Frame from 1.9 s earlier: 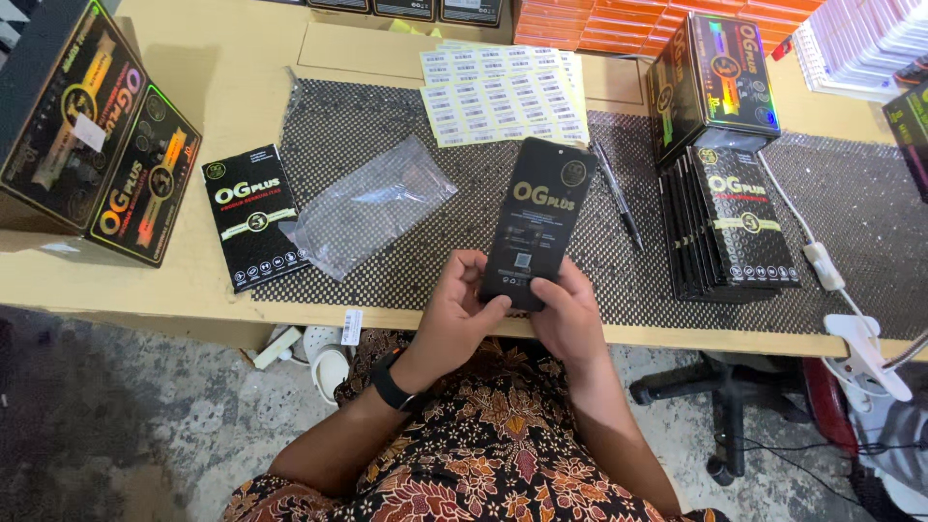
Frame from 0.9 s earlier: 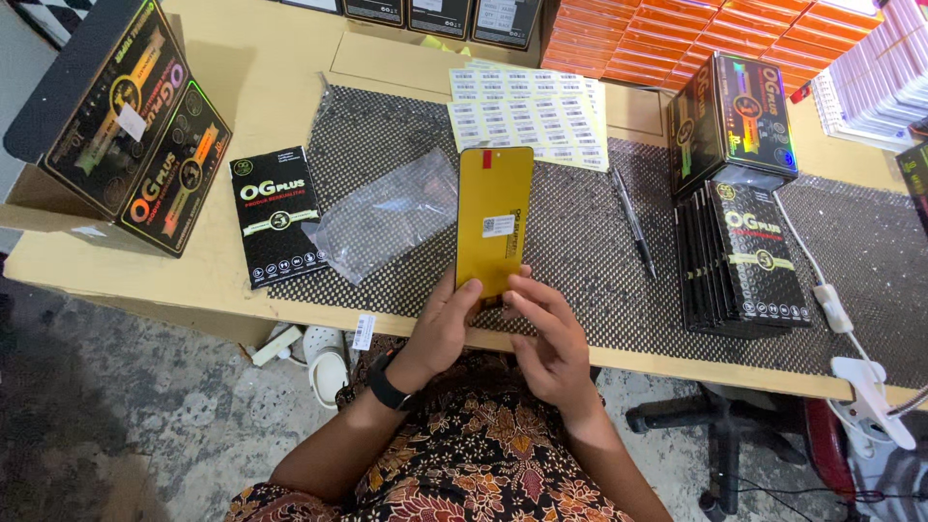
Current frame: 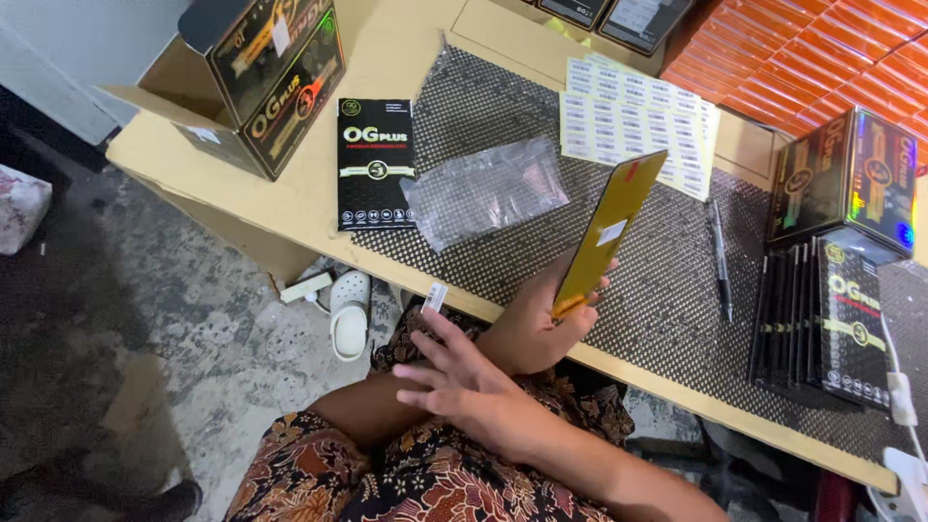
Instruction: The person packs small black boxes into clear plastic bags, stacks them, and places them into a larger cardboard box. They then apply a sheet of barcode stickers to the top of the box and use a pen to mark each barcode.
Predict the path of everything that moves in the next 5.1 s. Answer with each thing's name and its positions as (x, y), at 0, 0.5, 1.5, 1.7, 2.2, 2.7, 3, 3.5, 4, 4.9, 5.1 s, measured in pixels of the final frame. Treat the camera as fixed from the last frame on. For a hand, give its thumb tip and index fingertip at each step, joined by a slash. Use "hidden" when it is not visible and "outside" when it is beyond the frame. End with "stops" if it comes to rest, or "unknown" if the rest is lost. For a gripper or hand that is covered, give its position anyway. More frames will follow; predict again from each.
screen protector with black front and gold back: (606, 235) (615, 237) (608, 245) (616, 254) (612, 262) (612, 261) (616, 271) (583, 245) (678, 276) (727, 183) (703, 185)
small white barcode sticker: (435, 297) (436, 300) (484, 352) (651, 267) (636, 247) (624, 243) (631, 255) (594, 230) hidden hidden hidden
clear plastic bag: (486, 193) (486, 193) (486, 193) (486, 193) (486, 193) (486, 193) (486, 193) (486, 193) (486, 193) (532, 212) (540, 222)
left hand: (593, 313)/(610, 262) (592, 312)/(618, 270) (584, 321)/(605, 277) (589, 322)/(619, 291) (571, 300)/(613, 286) (571, 306)/(617, 307) (568, 310)/(605, 314) (556, 305)/(597, 286) (618, 355)/(645, 280) (567, 199)/(584, 175) (578, 212)/(593, 191)
right hand: (429, 404)/(428, 319) (437, 361)/(434, 304) (516, 416)/(491, 365) (645, 286)/(685, 250) (630, 253)/(670, 244) (655, 238)/(728, 222) (589, 266)/(705, 198) (622, 329)/(633, 300) (630, 328)/(647, 274) (693, 233)/(722, 192) (670, 238)/(697, 193)

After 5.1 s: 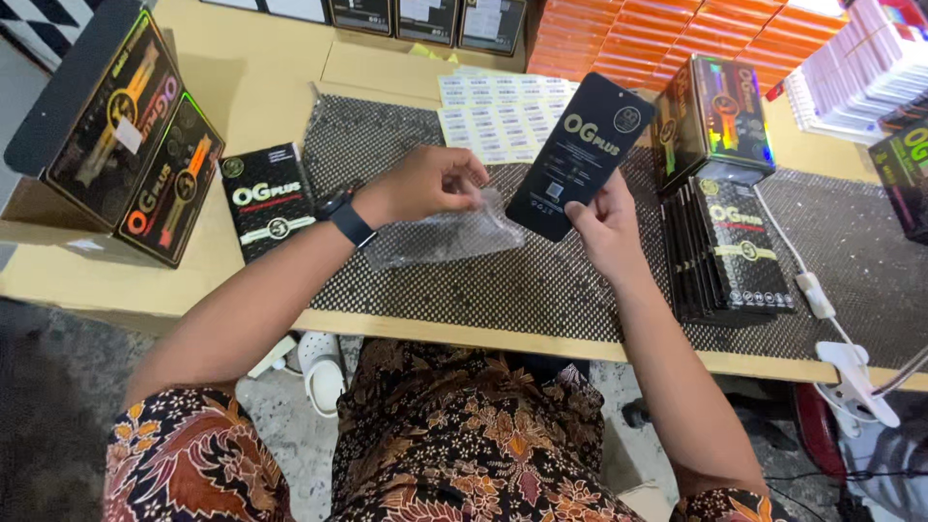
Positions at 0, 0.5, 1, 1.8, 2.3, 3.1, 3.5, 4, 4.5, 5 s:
screen protector with black front and gold back: (580, 157) (588, 155) (591, 156) (513, 195) (505, 177) (494, 251) (561, 186) (583, 179) (544, 190) (505, 206)
clear plastic bag: (442, 232) (439, 228) (461, 250) (463, 248) (486, 222) (488, 254) (578, 183) (611, 175) (574, 189) (535, 208)
black OG Plus card sleeve: (270, 202) (270, 202) (270, 202) (270, 202) (270, 202) (270, 202) (302, 233) (353, 235) (378, 245) (378, 245)
left hand: (479, 212)/(488, 190) (476, 193)/(473, 177) (491, 232)/(500, 203) (503, 192)/(505, 176) (501, 177)/(495, 154) (508, 199)/(504, 177) (365, 228)/(306, 199) (396, 275)/(376, 221) (487, 187)/(498, 150) (435, 177)/(449, 155)
right hand: (570, 211)/(577, 165) (575, 212)/(586, 171) (574, 214)/(587, 171) (516, 241)/(510, 227) (507, 254)/(508, 262) (494, 249)/(492, 272) (559, 167)/(563, 189) (589, 185)/(599, 173) (557, 205)/(555, 185) (583, 200)/(569, 182)

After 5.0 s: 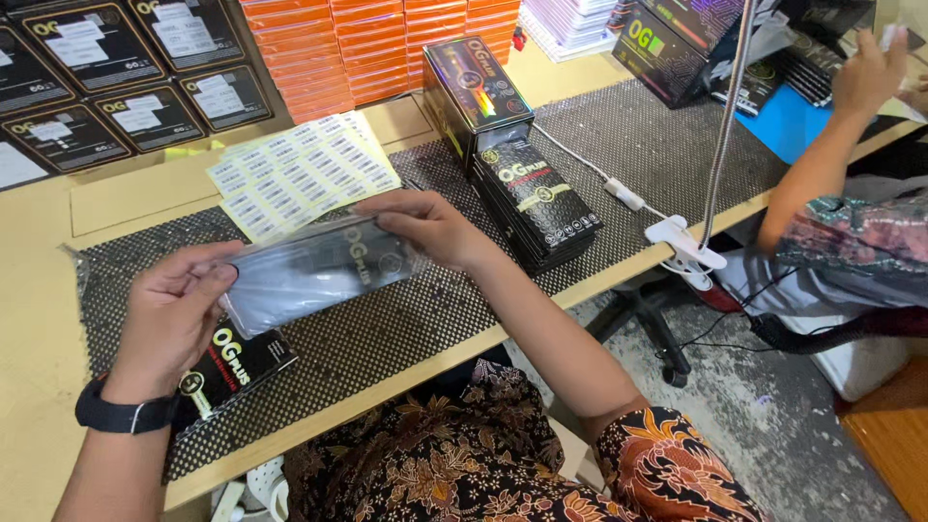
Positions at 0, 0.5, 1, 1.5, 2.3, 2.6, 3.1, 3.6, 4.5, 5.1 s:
screen protector with black front and gold back: (316, 271) (337, 272) (338, 256) (367, 197) (337, 264) (336, 293) hidden hidden hidden hidden
clear plastic bag: (322, 271) (339, 269) (345, 252) (373, 195) (355, 255) (365, 284) (477, 273) hidden hidden hidden
black OG Plus card sleeve: (220, 371) (220, 371) (220, 371) (218, 365) (247, 311) (255, 311) (417, 283) (541, 187) (547, 188) (376, 281)
stack of black OG Plus sleeves: (532, 206) (532, 206) (532, 206) (532, 206) (532, 206) (532, 206) (532, 206) (532, 206) (537, 195) (365, 256)
left hand: (233, 280)/(235, 253) (247, 261)/(251, 263) (266, 265)/(235, 271) (284, 390)/(257, 309) (328, 328)/(306, 245) (335, 338)/(320, 263) (475, 346)/(458, 222) (522, 228)/(497, 175) (548, 228)/(511, 193) (331, 344)/(281, 269)
right hand: (381, 230)/(359, 221) (380, 224)/(376, 235) (374, 228)/(374, 204) (408, 170)/(417, 168) (362, 239)/(363, 230) (389, 302)/(351, 273) (500, 311)/(417, 248) (560, 198)/(565, 175) (550, 204)/(551, 203) (387, 322)/(399, 254)

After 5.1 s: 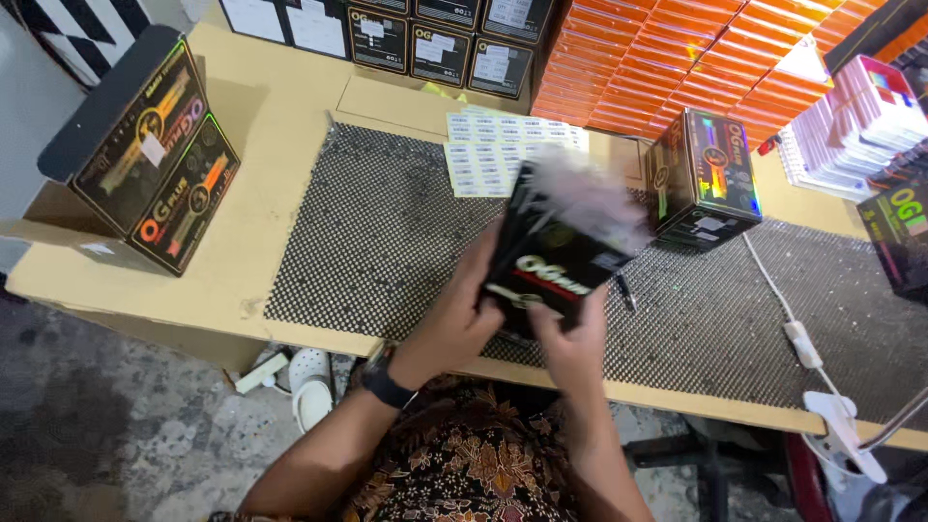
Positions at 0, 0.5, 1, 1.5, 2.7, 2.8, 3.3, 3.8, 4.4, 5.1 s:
stack of black OG Plus sleeves: (558, 249) (519, 268) (516, 266) (520, 264) (506, 266) (507, 266) (520, 269) (524, 269) (574, 253) (758, 352)
black OG Plus carton with white label on lid: (148, 171) (148, 171) (148, 171) (148, 171) (148, 171) (148, 171) (148, 171) (148, 171) (148, 171) (400, 198)
left hand: (494, 302)/(504, 220) (470, 326)/(456, 240) (478, 336)/(463, 237) (484, 334)/(465, 239) (499, 329)/(450, 246) (496, 328)/(450, 246) (471, 323)/(458, 240) (438, 332)/(446, 261) (53, 259)/outside (513, 230)/(504, 248)
right hand: (528, 314)/(573, 264) (501, 326)/(517, 286) (500, 333)/(524, 294) (518, 352)/(575, 294) (565, 367)/(589, 287) (566, 349)/(594, 273) (492, 351)/(576, 233) (497, 340)/(526, 288) (546, 301)/(556, 273) (760, 429)/(754, 336)

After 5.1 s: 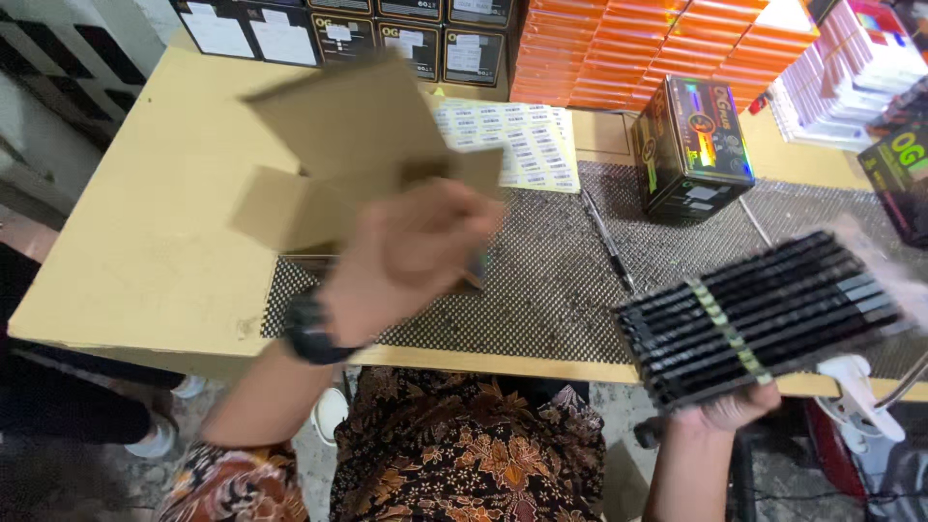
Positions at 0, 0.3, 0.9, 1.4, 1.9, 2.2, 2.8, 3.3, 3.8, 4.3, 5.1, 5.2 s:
stack of black OG Plus sleeves: (761, 319) (798, 351) (633, 213) (705, 239) (679, 291) (681, 303) (554, 250) (441, 261) (442, 256) (437, 261) hidden hidden
black OG Plus carton with white label on lid: (380, 203) (476, 243) (471, 253) (540, 250) (601, 257) (615, 265) (521, 246) (445, 258) (443, 256) (435, 264) stops
left hand: (495, 222)/(490, 241) (605, 346)/(588, 307) (397, 265)/(409, 242) (519, 252)/(520, 192) (637, 296)/(640, 237) (654, 315)/(657, 261) (552, 305)/(527, 236) (349, 264)/(336, 221) (491, 342)/(438, 246) (302, 304)/(292, 242) (385, 293)/(381, 282) (385, 296)/(347, 268)
right hand: (770, 397)/(758, 302) (826, 437)/(813, 314) (561, 315)/(596, 254) (632, 303)/(663, 274) (605, 356)/(633, 294) (612, 359)/(626, 297) (511, 320)/(567, 218) (413, 326)/(427, 225) (460, 293)/(459, 239) (596, 254)/(611, 229) (484, 308)/(498, 265) (483, 310)/(497, 267)

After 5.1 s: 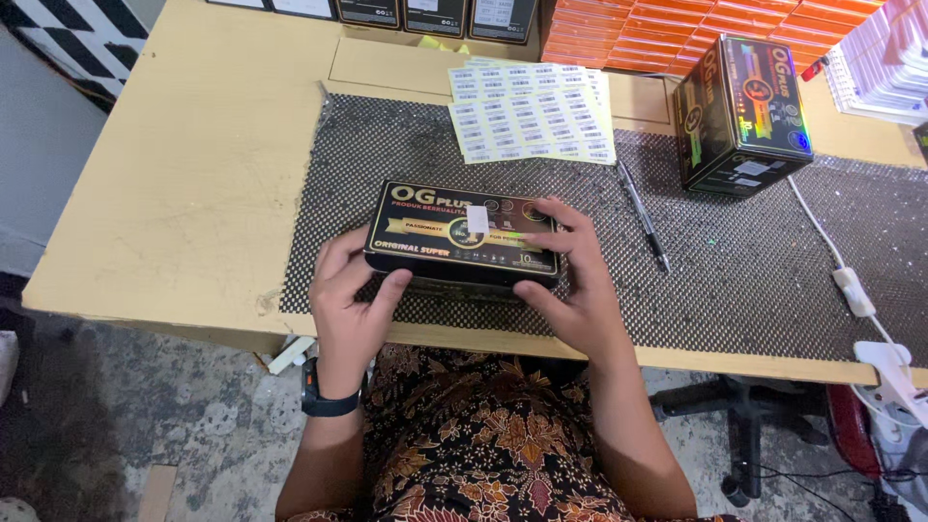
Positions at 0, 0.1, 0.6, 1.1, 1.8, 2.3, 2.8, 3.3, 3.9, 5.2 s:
black OG Plus carton with white label on lid: (464, 239) (464, 241) (468, 241) (466, 247) (463, 243) (766, 105) (845, 72) (830, 64) stops
black and gold OG Plus carton: outside outside outside outside outside outside outside outside outside (595, 213)
left hand: (407, 273)/(402, 260) (407, 275)/(367, 245) (388, 273)/(382, 245) (389, 283)/(394, 266) (409, 301)/(364, 248) (456, 329)/(456, 265) (539, 339)/(568, 312) outside (514, 36)/outside (524, 253)/(529, 251)
right hand: (512, 291)/(528, 246) (510, 293)/(526, 247) (520, 291)/(507, 261) (534, 287)/(507, 269) (515, 318)/(515, 214) (782, 191)/(901, 130) (799, 101)/(911, 101) (854, 128)/outside (818, 154)/(830, 155) (653, 234)/(604, 221)

